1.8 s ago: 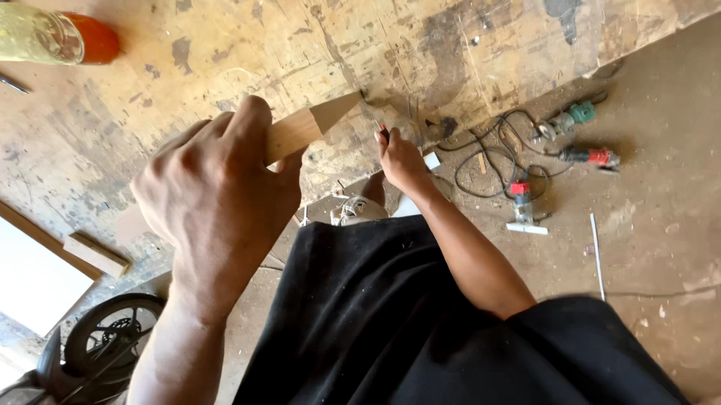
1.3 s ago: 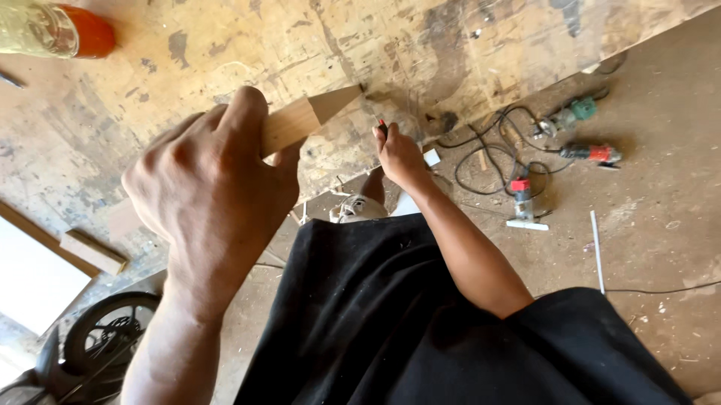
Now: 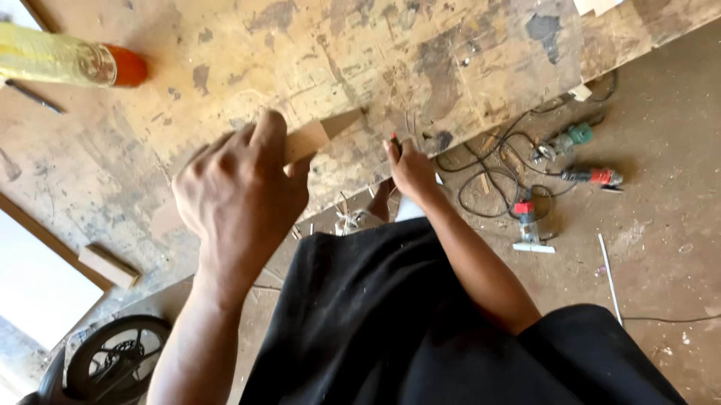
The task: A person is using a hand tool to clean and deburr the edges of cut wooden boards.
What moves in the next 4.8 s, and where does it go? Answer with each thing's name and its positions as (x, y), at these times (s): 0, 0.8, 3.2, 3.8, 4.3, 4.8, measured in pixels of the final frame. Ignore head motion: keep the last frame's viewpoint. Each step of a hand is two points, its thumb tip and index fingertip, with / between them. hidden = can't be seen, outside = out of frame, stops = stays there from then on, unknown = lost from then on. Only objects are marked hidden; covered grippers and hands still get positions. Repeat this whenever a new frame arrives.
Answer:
red and black utility knife: (395, 144) (436, 125) outside outside outside (447, 129)
wood-edged board: (270, 160) outside hidden hidden hidden hidden
white laminated board with wood edging: hidden hidden outside outside outside (254, 30)
left hand: (292, 148)/(272, 164) outside unknown
right hand: (386, 146)/(397, 163) (426, 135)/(430, 132) outside outside outside (430, 124)/(418, 123)

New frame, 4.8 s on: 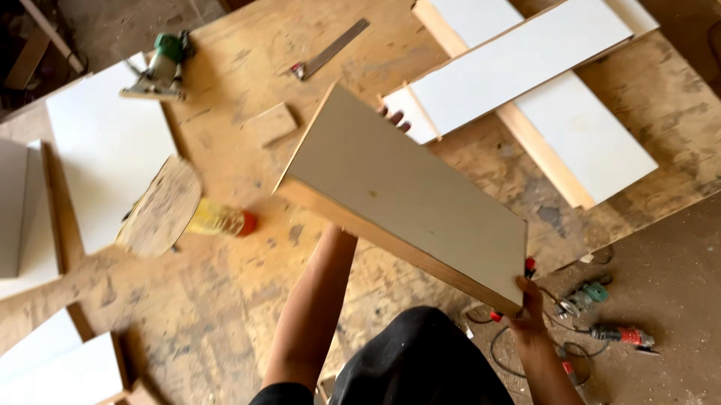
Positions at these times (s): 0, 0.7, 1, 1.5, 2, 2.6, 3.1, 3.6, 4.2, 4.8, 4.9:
red and black utility knife: (528, 270) (434, 287) (423, 243) (419, 232) (450, 233) (426, 250) (433, 257) (434, 250) (435, 259) stops
white laminated board with wood edging: (406, 202) (318, 270) (335, 242) (333, 231) (372, 228) (362, 226) (369, 219) stops
left hand: (345, 157)/(367, 152) (259, 275)/(282, 250) (275, 241)/(304, 230) (293, 237)/(271, 231) (392, 232)/(401, 216) (375, 233)/(386, 231) (376, 227)/(387, 227) (378, 220)/(391, 225) (379, 231)/(388, 232) stops
right hand: (514, 266)/(503, 265) (412, 296)/(416, 268) (404, 248)/(407, 241) (404, 246)/(406, 235) (445, 245)/(447, 243) (427, 254)/(430, 250) (434, 263)/(437, 259) (437, 256)/(438, 249) (439, 267)/(437, 254) stops

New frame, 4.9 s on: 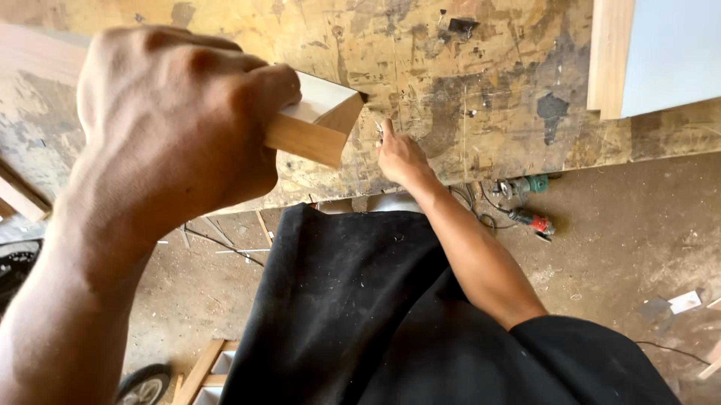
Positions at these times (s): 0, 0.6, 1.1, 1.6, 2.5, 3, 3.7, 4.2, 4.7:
red and black utility knife: (381, 132) (379, 130) (380, 129) (388, 110) (383, 156) (363, 111) (439, 81) outside (405, 117)
white laminated board with wood edging: (214, 96) (195, 105) (192, 111) (201, 126) (153, 186) (190, 178) (249, 72) (128, 128) (242, 103)
left hand: (225, 110)/(244, 134) (236, 117)/(258, 134) (231, 136)/(251, 140) (227, 148)/(250, 153) (196, 194)/(186, 162) (279, 234)/(258, 198) (34, 8)/outside (9, 163)/outside (225, 143)/(174, 158)
right hand: (378, 145)/(383, 127) (377, 139)/(381, 117) (379, 140)/(379, 116) (386, 114)/(388, 100) (340, 164)/(359, 148) (354, 123)/(307, 88) (352, 172)/(376, 78) (471, 34)/(504, 5) (391, 111)/(401, 106)

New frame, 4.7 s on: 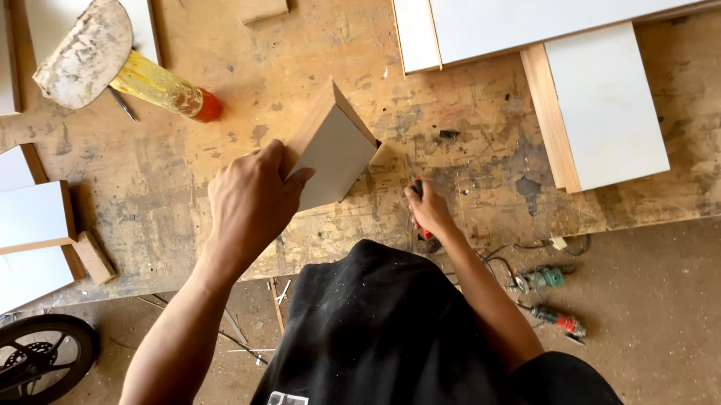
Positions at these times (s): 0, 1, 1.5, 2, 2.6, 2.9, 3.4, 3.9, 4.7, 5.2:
red and black utility knife: (418, 194) (377, 166) (380, 173) (381, 151) (381, 148) (382, 176) (383, 174) (383, 177) (387, 179) (430, 168)
white laminated board with wood edging: (321, 152) (339, 118) (345, 108) (352, 109) (355, 114) (353, 112) (359, 112) (360, 111) (362, 135) (249, 204)
left hand: (307, 175)/(278, 181) (333, 129)/(318, 108) (336, 128)/(322, 103) (333, 128)/(323, 106) (336, 134)/(322, 110) (336, 127)/(320, 103) (341, 124)/(328, 93) (349, 130)/(337, 106) (349, 136)/(336, 109) (166, 197)/(131, 147)
right hand: (407, 188)/(414, 187) (376, 175)/(374, 165) (375, 172)/(383, 162) (379, 159)/(376, 165) (379, 155)/(380, 163) (382, 170)/(384, 163) (383, 170)/(386, 161) (386, 174)/(390, 164) (388, 189)/(387, 174) (426, 161)/(416, 165)

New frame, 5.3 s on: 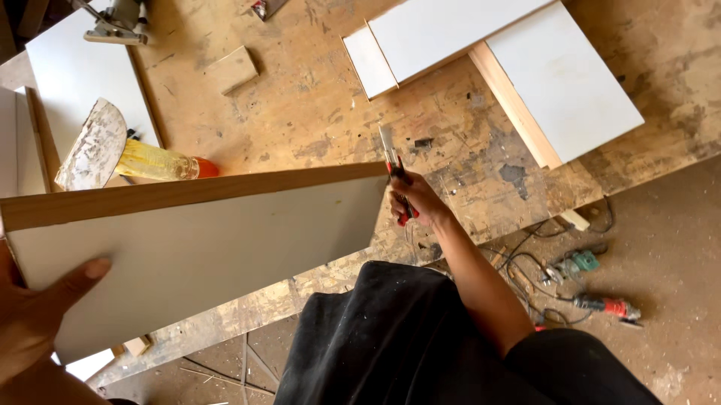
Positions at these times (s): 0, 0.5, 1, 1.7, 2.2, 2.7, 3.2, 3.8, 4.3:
red and black utility knife: (397, 177) (349, 159) (329, 193) (356, 138) (377, 189) (369, 191) (370, 183) (370, 188) (370, 194)
white laminated board with wood edging: (214, 247) (254, 238) (254, 202) (270, 170) (270, 164) (264, 157) (265, 145) stops
left hand: (107, 260)/(73, 217) (181, 253)/(93, 229) (200, 195)/(140, 183) (286, 171)/(276, 159) (307, 157)/(288, 143) (298, 142)/(281, 139) (299, 138)/(276, 130) (293, 135)/(278, 133) (295, 128)/(280, 135)
right hand: (389, 184)/(392, 187) (345, 191)/(349, 182) (310, 205)/(313, 193) (342, 157)/(353, 150) (374, 193)/(383, 195) (367, 194)/(373, 201) stops

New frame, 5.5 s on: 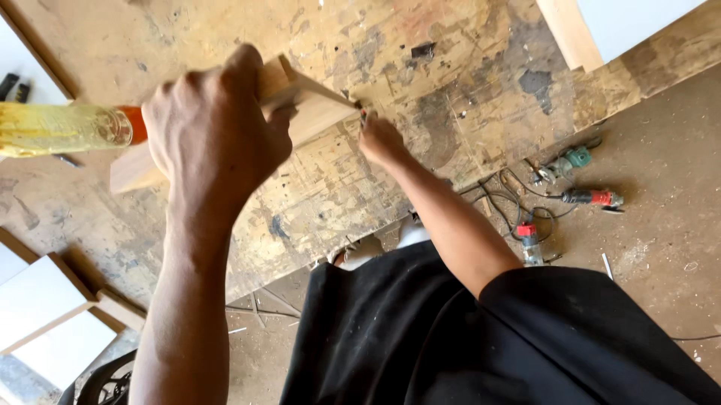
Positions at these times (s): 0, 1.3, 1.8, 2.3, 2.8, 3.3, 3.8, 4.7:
red and black utility knife: (364, 117) (361, 79) (345, 103) (394, 144) (361, 166) (366, 175) (370, 170) (334, 206)
white laminated board with wood edging: (248, 124) (184, 171) (252, 215) (264, 177) (240, 191) (231, 198) (251, 184) (254, 277)
right hand: (361, 125)/(365, 127) (304, 175)/(317, 153) (310, 93)/(339, 118) (390, 148)/(392, 147) (362, 177)/(363, 160) (374, 195)/(371, 174) (376, 186)/(379, 178) (335, 269)/(321, 246)

